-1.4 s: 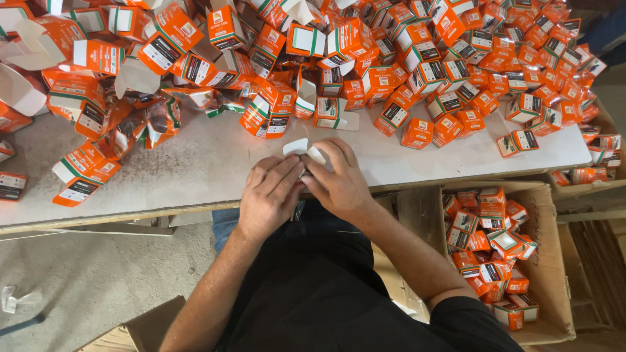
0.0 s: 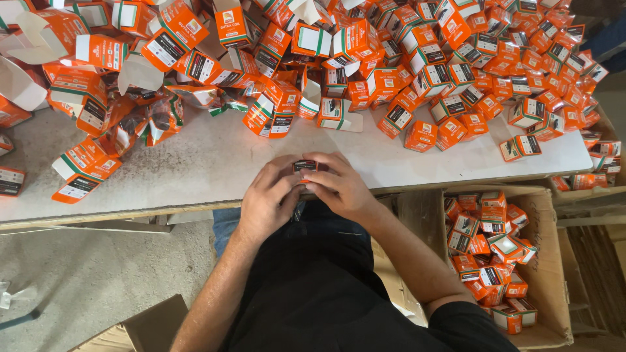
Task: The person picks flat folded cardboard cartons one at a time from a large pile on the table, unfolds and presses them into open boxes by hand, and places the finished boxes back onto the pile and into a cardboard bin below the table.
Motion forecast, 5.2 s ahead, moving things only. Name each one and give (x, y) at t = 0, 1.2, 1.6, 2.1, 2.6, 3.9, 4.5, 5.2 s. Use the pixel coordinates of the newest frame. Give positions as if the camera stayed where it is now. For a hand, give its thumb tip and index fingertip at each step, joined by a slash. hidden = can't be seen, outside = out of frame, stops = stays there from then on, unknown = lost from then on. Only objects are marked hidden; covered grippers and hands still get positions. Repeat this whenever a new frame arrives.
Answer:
small orange carton: (305, 169) (415, 85) stops
small orange carton: hidden (242, 95) (242, 95) (240, 96) (302, 190) (296, 170) (295, 161) (295, 162)
orange plastic packet: hidden hidden (289, 202) (312, 185) (317, 205) (308, 167) (299, 168) (297, 166)
orange plastic packet: (199, 97) (226, 121) (263, 132) (257, 130) stops
left hand: (301, 189)/(298, 176) (221, 164)/(219, 157) (252, 154)/(249, 144) (230, 112)/(241, 96) (289, 196)/(286, 186) (301, 187)/(290, 149) (299, 183)/(290, 152) (298, 183)/(284, 162)
right hand: (310, 186)/(304, 173) (319, 181)/(316, 160) (279, 196)/(276, 163) (304, 185)/(296, 168) (297, 201)/(303, 188) (315, 185)/(307, 163) (298, 182)/(297, 157) (300, 178)/(300, 156)

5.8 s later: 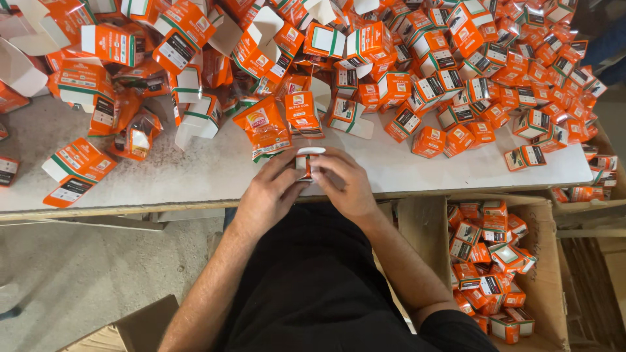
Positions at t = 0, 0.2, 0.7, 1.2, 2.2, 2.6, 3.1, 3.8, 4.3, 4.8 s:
small orange carton: (308, 165) (307, 169) (307, 169) (353, 168) (393, 136) stops
small orange carton: (303, 113) (303, 113) (303, 113) (303, 113) (348, 162) (335, 177) (317, 169) (319, 175) (312, 171) (311, 163)
orange plastic packet: (263, 127) (263, 127) (263, 127) (265, 124) (385, 181) (369, 184) (337, 190) (349, 173) (328, 161) (312, 162)
left hand: (305, 187)/(301, 174) (303, 184)/(293, 173) (305, 187)/(299, 168) (276, 162)/(273, 137) (328, 178)/(344, 144) (278, 170)/(272, 128) (312, 188)/(313, 165) (301, 196)/(310, 176) (317, 186)/(308, 160) (318, 183)/(297, 139)
right hand: (313, 174)/(314, 157) (315, 184)/(309, 163) (312, 178)/(307, 164) (349, 174)/(351, 162) (360, 184)/(383, 160) (353, 182)/(352, 170) (317, 199)/(324, 166) (336, 166)/(335, 158) (330, 160)/(329, 143) (321, 170)/(322, 155)

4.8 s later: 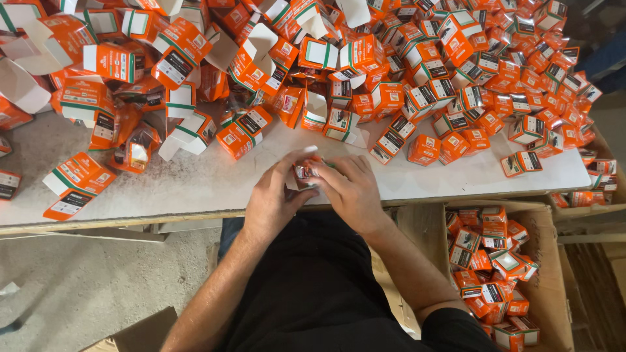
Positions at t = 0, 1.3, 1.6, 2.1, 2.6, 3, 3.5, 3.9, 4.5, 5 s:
small orange carton: (307, 173) (307, 171) (308, 168) (305, 173) (305, 180) (302, 178) (371, 156) (363, 150) stops
small orange carton: (244, 132) (244, 132) (244, 132) (244, 132) (244, 132) (244, 132) (244, 132) (210, 176) (233, 187) (281, 181)
orange plastic packet: (290, 106) (290, 106) (290, 106) (290, 106) (290, 106) (290, 106) (290, 106) (290, 106) (303, 180) (318, 191)
left hand: (315, 192)/(293, 150) (304, 194)/(305, 172) (305, 191)/(304, 173) (303, 195)/(302, 178) (300, 196)/(289, 176) (299, 197)/(298, 185) (282, 181)/(281, 150) (227, 183)/(181, 144) (252, 193)/(216, 147) (271, 175)/(268, 142)
right hand: (317, 180)/(318, 165) (308, 190)/(319, 157) (318, 185)/(340, 154) (311, 181)/(315, 154) (309, 188)/(303, 170) (308, 194)/(301, 177) (355, 169)/(360, 154) (282, 153)/(275, 130) (283, 193)/(296, 170) (312, 179)/(311, 176)

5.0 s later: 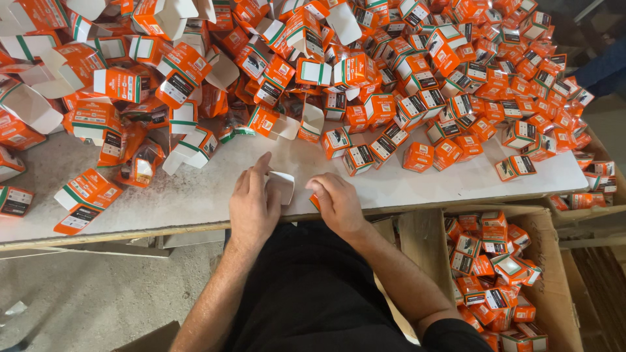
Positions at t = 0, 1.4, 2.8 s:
small orange carton: (278, 190) (291, 178) (294, 176)
orange plastic packet: (316, 199) (297, 178) (296, 178)
left hand: (270, 185)/(266, 154) (299, 203)/(289, 165) (297, 200)/(291, 183)
right hand: (310, 189)/(309, 185) (296, 195)/(309, 172) (300, 190)/(308, 160)

